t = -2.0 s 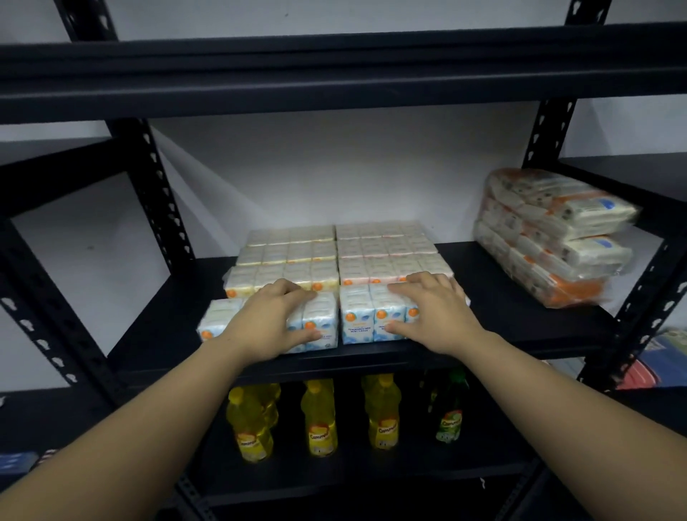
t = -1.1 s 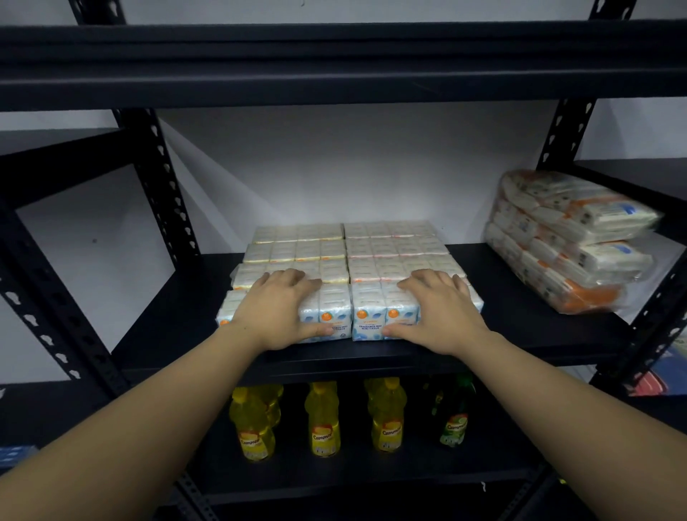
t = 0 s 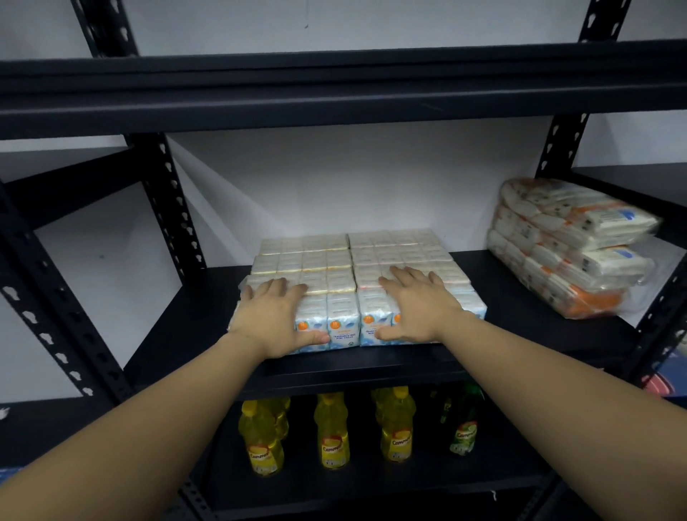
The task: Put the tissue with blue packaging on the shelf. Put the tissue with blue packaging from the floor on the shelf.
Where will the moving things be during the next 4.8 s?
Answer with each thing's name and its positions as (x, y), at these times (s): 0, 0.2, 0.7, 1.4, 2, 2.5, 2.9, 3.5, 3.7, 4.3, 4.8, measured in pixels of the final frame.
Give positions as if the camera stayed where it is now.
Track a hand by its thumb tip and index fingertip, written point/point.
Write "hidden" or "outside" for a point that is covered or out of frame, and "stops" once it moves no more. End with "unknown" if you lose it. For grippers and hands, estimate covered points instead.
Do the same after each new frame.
left hand: (330, 336)/(306, 283) (310, 333)/(275, 273) (290, 332)/(268, 280) (295, 324)/(274, 281) (316, 343)/(303, 299) (343, 362)/(324, 310) (368, 375)/(350, 317) outside/(555, 470) outside outside outside
right hand: (374, 332)/(381, 275) (343, 342)/(360, 274) (329, 333)/(355, 272) (335, 337)/(356, 273) (378, 347)/(401, 298) (411, 372)/(430, 315) (423, 378)/(438, 318) outside/(629, 496) outside outside outside

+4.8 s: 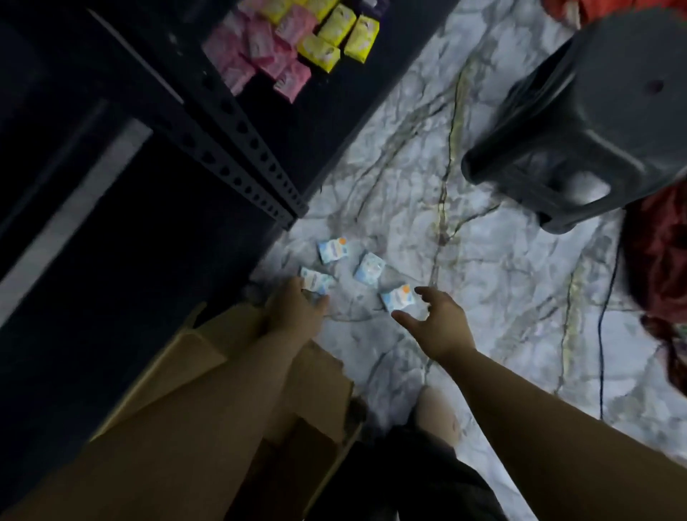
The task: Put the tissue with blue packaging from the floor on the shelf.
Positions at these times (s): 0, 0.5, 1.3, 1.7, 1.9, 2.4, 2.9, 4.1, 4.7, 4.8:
small blue tissue packet: (316, 281) (317, 280) (349, 280) (304, 341) hidden hidden hidden hidden hidden hidden
small blue tissue packet: (398, 299) (397, 297) (404, 281) (506, 313) hidden hidden hidden hidden hidden hidden
left hand: (330, 297)/(306, 287) (325, 283)/(295, 275) (349, 280)/(335, 267) (310, 344)/(262, 286) unknown
right hand: (392, 315)/(414, 293) (390, 301)/(410, 290) (403, 279)/(418, 280) (511, 298)/(550, 293) unknown

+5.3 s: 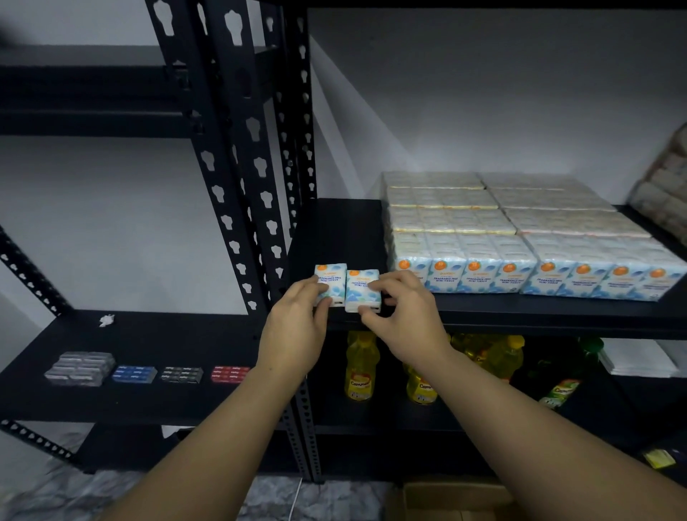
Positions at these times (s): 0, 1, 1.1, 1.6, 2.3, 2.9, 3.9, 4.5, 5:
small blue tissue packet: (331, 284) (332, 270) (332, 268) (332, 246) (336, 212) (339, 198) (338, 199) (338, 199) hidden
small blue tissue packet: (363, 290) (361, 274) (361, 270) (359, 249) (359, 215) (360, 201) (362, 200) (362, 200) hidden
left hand: (326, 301)/(323, 286) (350, 286)/(350, 277) (350, 281)/(349, 272) (348, 257)/(347, 250) (350, 223)/(350, 218) (351, 208)/(352, 204) (367, 246)/(355, 223) (521, 335)/(505, 300) outside/(661, 453)
right hand: (362, 308)/(370, 283) (396, 273)/(406, 248) (398, 275)/(407, 248) (405, 270)/(412, 248) (407, 271)/(416, 248) (407, 271)/(416, 248) (407, 269)/(415, 246) (535, 322)/(543, 294) outside

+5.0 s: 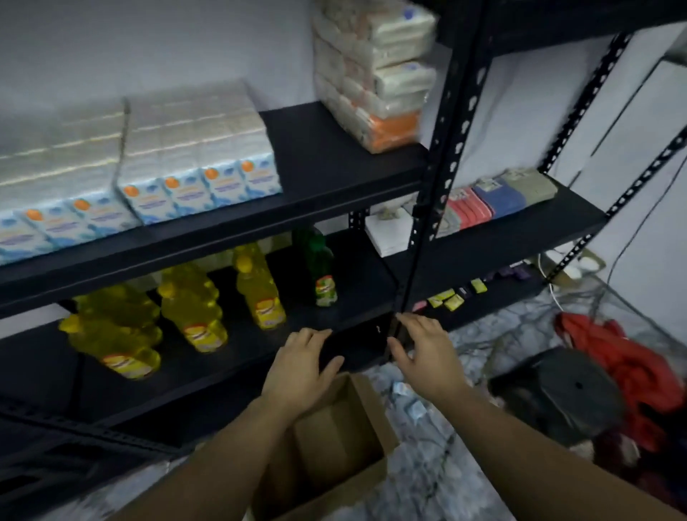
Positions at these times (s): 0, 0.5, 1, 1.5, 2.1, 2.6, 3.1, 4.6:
small blue tissue packet: (403, 389) (403, 389) (403, 389) (406, 389) (413, 389) (426, 370) (404, 346) outside
small blue tissue packet: (416, 410) (416, 410) (416, 410) (419, 408) (426, 417) (448, 381) (451, 345) outside
left hand: (340, 351)/(328, 321) (420, 379)/(403, 362) (414, 387)/(406, 376) (404, 397)/(403, 382) (415, 396)/(407, 386) (430, 381)/(420, 364) (417, 362)/(396, 344) outside
right hand: (389, 337)/(396, 315) (470, 386)/(481, 370) (434, 398)/(446, 395) (412, 414)/(425, 404) (431, 417)/(434, 417) (453, 379)/(456, 372) (456, 338)/(448, 332) outside

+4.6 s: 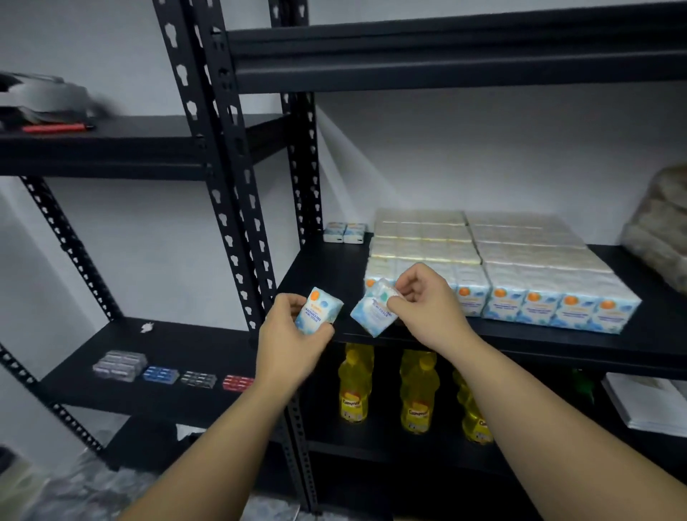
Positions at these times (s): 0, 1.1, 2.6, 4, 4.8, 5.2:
small blue tissue packet: (319, 312) hidden (308, 293) (316, 278) (328, 247) (329, 243)
small blue tissue packet: (377, 307) (340, 280) (337, 298) (343, 283) (351, 251) (352, 246)
left hand: (328, 326)/(308, 303) (352, 302)/(334, 280) (314, 307)/(317, 292) (340, 292)/(339, 280) (347, 259)/(345, 250) (348, 255)/(346, 247)
right hand: (390, 302)/(397, 291) (353, 272)/(355, 270) (334, 275)/(345, 269) (353, 268)/(377, 247) (361, 263)/(383, 244) (362, 262)/(382, 244)

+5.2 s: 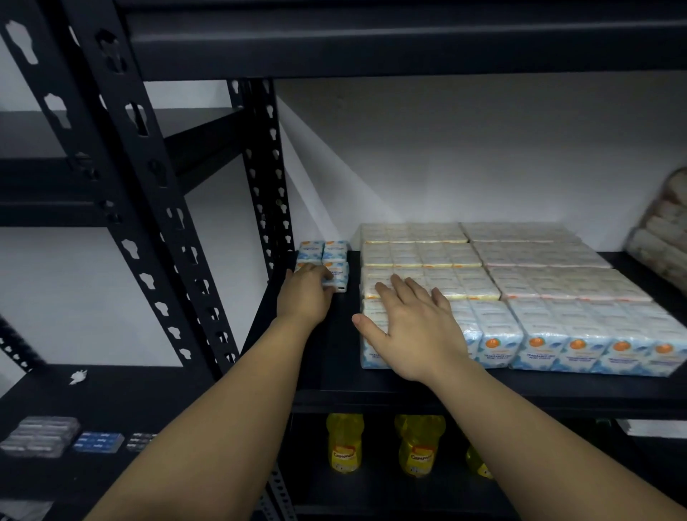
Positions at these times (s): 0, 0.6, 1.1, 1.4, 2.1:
small blue tissue packet: (307, 275) (307, 273) (307, 272) (307, 273) (323, 283)
small blue tissue packet: (335, 276) (335, 275) (334, 273) (335, 275) (352, 281)
left hand: (332, 287)/(328, 276) (331, 289)/(327, 279) (328, 286)/(322, 284) (335, 287)/(327, 275) (404, 310)/(383, 283)
right hand: (357, 313)/(378, 279) (358, 311)/(379, 279) (357, 311)/(378, 279) (358, 310)/(379, 278) (449, 312)/(456, 287)

